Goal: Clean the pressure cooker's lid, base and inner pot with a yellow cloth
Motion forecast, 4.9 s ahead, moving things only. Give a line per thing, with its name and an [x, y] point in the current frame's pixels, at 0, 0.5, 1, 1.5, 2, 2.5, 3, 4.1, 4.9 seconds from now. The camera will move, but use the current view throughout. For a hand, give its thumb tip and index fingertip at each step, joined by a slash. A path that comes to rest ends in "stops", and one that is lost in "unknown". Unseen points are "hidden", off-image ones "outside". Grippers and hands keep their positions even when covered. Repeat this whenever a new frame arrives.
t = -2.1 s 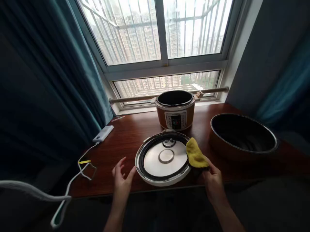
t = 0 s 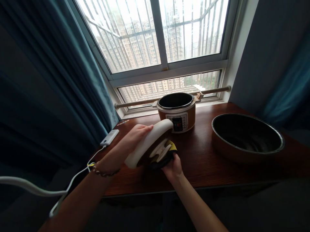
white-rimmed pressure cooker lid: [151, 146] [156, 168] [167, 174] [167, 173] [169, 170] stops
yellow cleaning cloth: [170, 150] [177, 149] [173, 151] [170, 150] [169, 151] [189, 153] [177, 184] [192, 167] [172, 152]
left hand: [154, 128]/[154, 134] [130, 152]/[137, 153] [141, 164]/[149, 162] [136, 160]/[146, 166] [148, 159]/[149, 168] [143, 181]/[144, 180] [163, 210]/[164, 200] [161, 213]/[163, 202] [160, 213]/[163, 202]
right hand: [174, 149]/[164, 147] [175, 150]/[176, 142] [170, 156]/[172, 146] [168, 157]/[170, 146] [167, 157]/[169, 147] [188, 161]/[188, 147] [176, 212]/[165, 195] [196, 181]/[189, 165] [177, 155]/[173, 151]

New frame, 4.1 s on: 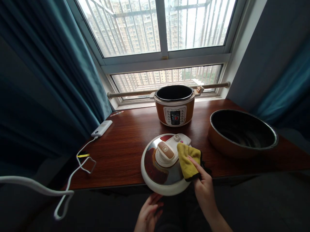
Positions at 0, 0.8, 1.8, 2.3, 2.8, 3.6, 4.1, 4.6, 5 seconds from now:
yellow cleaning cloth: [189, 160] [169, 145] [190, 133] [168, 187] [154, 181] [162, 133] [179, 134] [181, 147] [183, 158]
left hand: [155, 203]/[158, 193] [155, 203]/[157, 192] [154, 205]/[158, 194] [140, 214]/[140, 200] [160, 194]/[160, 180] [165, 135]/[165, 135] [192, 136]/[191, 138] [192, 176]/[197, 171] [171, 165]/[174, 148]
right hand: [193, 174]/[186, 158] [174, 148]/[170, 144] [193, 137]/[193, 140] [178, 212]/[165, 189] [169, 174]/[163, 167] [178, 164]/[175, 153] [179, 164]/[175, 153] [197, 168]/[199, 159] [181, 178]/[178, 164]

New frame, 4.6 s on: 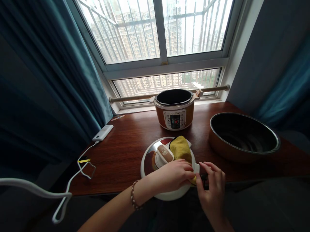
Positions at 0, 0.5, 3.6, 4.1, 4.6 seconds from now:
white-rimmed pressure cooker lid: [167, 164] [168, 169] [135, 158] stops
yellow cleaning cloth: [181, 152] [183, 163] [147, 104] [149, 103] [147, 106]
left hand: [192, 183]/[197, 177] [171, 170]/[174, 152] [152, 103]/[152, 100] [149, 99]/[152, 97] [148, 99]/[149, 98]
right hand: [197, 174]/[199, 164] [181, 184]/[178, 170] unknown

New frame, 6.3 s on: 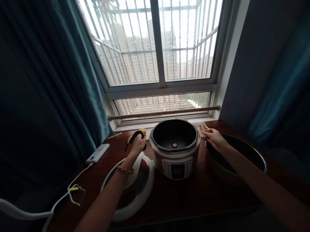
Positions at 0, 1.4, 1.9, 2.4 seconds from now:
yellow cleaning cloth: [135, 137] [163, 128] [165, 123] [153, 142]
left hand: [148, 133]/[147, 139] [159, 128]/[163, 126] [164, 127]/[167, 126] [170, 147]/[169, 147]

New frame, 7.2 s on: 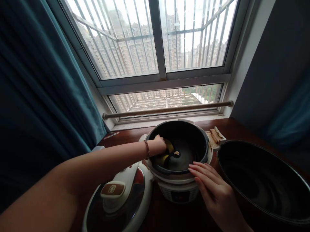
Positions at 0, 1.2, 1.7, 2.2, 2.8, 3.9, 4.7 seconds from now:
yellow cleaning cloth: [165, 152] hidden [169, 135] [173, 146] [184, 174] [194, 203] hidden
right hand: [198, 181]/[189, 169] [197, 182]/[189, 170] [198, 182]/[189, 171] [198, 182]/[188, 172] [202, 197]/[215, 170] [204, 202]/[216, 190] unknown

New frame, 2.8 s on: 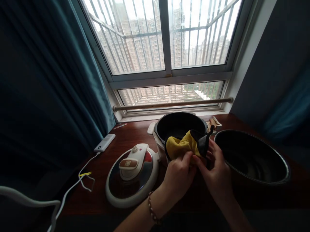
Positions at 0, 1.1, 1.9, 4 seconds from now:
yellow cleaning cloth: [186, 145] [193, 169] hidden [195, 160]
brown and white pressure cooker base: [180, 137] [180, 137] [180, 137] [187, 134]
left hand: [193, 166]/[193, 156] [186, 177]/[187, 176] [169, 148]/[162, 135] [197, 146]/[198, 133]
right hand: [199, 156]/[210, 140] [200, 168]/[210, 160] unknown

